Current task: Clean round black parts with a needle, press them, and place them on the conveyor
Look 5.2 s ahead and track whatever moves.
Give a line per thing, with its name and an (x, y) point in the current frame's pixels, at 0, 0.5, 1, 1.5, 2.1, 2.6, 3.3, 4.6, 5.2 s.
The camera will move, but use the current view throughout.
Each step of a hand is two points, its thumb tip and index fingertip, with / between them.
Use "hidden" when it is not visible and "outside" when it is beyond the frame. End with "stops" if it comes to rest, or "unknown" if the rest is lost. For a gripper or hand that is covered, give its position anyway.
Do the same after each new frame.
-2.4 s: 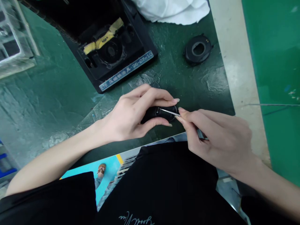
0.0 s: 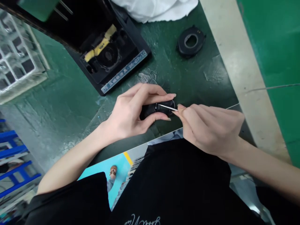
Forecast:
left hand: (173, 122)/(176, 95) (174, 121)/(172, 97) (174, 122)/(172, 98) (174, 121)/(171, 99) (170, 122)/(170, 98) (167, 123)/(170, 87) (167, 121)/(173, 87) (169, 121)/(172, 87) (170, 124)/(171, 91)
right hand: (179, 110)/(185, 118) (181, 111)/(186, 123) (182, 109)/(183, 120) (179, 110)/(185, 122) (181, 110)/(189, 121) (186, 116)/(180, 110) (187, 128)/(173, 114) unknown

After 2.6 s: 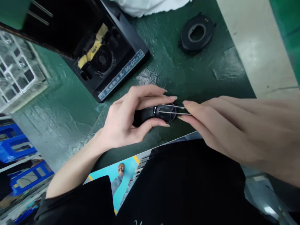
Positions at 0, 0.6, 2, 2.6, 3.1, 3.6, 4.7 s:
metal tweezers: (183, 111) (174, 114) hidden (174, 115) (175, 114) stops
left hand: (170, 130)/(172, 92) (170, 129)/(176, 91) (172, 128)/(175, 90) (174, 130)/(174, 96) (174, 131)/(172, 95) (175, 131)/(171, 94) (174, 129)/(162, 93)
right hand: (193, 122)/(185, 115) (194, 136)/(177, 121) unknown

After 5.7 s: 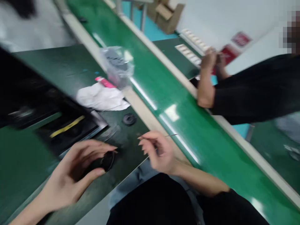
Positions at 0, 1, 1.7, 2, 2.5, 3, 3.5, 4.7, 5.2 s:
round black plastic part: hidden hidden (105, 176) (115, 167) (111, 170) (112, 166) (113, 165) (112, 168) (111, 170)
metal tweezers: (142, 138) (138, 169) (142, 154) (142, 151) (122, 164) (117, 163) (116, 163) (114, 167) (112, 169)
right hand: (146, 145)/(141, 142) (135, 156)/(125, 157) (139, 154)/(135, 151) (139, 151)/(136, 145) (134, 161)/(131, 163) (129, 161)/(127, 165) (129, 167)/(130, 175) (126, 163)/(127, 171) (127, 162)/(123, 164)

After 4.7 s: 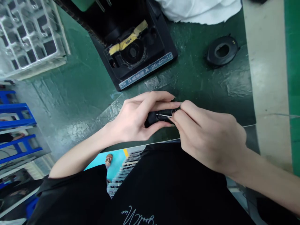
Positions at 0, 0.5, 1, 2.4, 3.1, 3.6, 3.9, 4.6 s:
round black plastic part: (165, 117) (162, 118) (162, 118) (159, 115) (137, 52) (135, 54) (130, 55) (153, 96)
metal tweezers: (170, 117) (166, 118) (166, 117) (175, 94) hidden hidden hidden hidden
left hand: (175, 129)/(177, 99) (175, 126)/(178, 101) (176, 127)/(177, 102) (156, 125)/(156, 92) (108, 68)/(101, 63) (113, 71)/(106, 65) (113, 73)/(107, 66) (127, 90)/(125, 85)
right hand: (182, 118)/(177, 126) (183, 117)/(174, 117) (175, 114)/(177, 119) (173, 123)/(163, 106) (134, 60)/(135, 30) (139, 66)/(135, 37) (136, 65)/(132, 37) (152, 103)/(142, 83)

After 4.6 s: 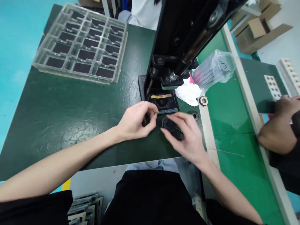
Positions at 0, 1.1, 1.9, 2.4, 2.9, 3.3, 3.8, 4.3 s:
round black plastic part: (169, 124) (166, 141) (168, 139) (168, 140) (167, 140) stops
metal tweezers: hidden (202, 144) (178, 137) (176, 138) (173, 139) (172, 140) stops
left hand: (156, 117)/(157, 114) (166, 149)/(174, 131) (173, 150)/(173, 127) (172, 150)/(170, 128) (173, 149)/(171, 129) (173, 148)/(171, 129) stops
right hand: (165, 128)/(165, 116) (195, 150)/(197, 144) (186, 141)/(180, 139) unknown

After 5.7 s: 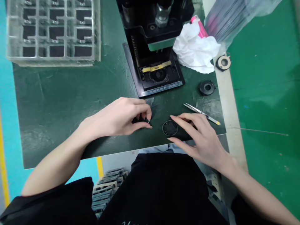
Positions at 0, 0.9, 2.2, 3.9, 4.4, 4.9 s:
round black plastic part: (170, 128) (197, 142) (186, 124) (188, 123) (188, 123) hidden
left hand: (151, 124)/(147, 121) (151, 116)/(151, 116) (153, 116)/(151, 117) unknown
right hand: (172, 137)/(172, 117) (181, 163)/(176, 120) (182, 118)/(173, 116) unknown

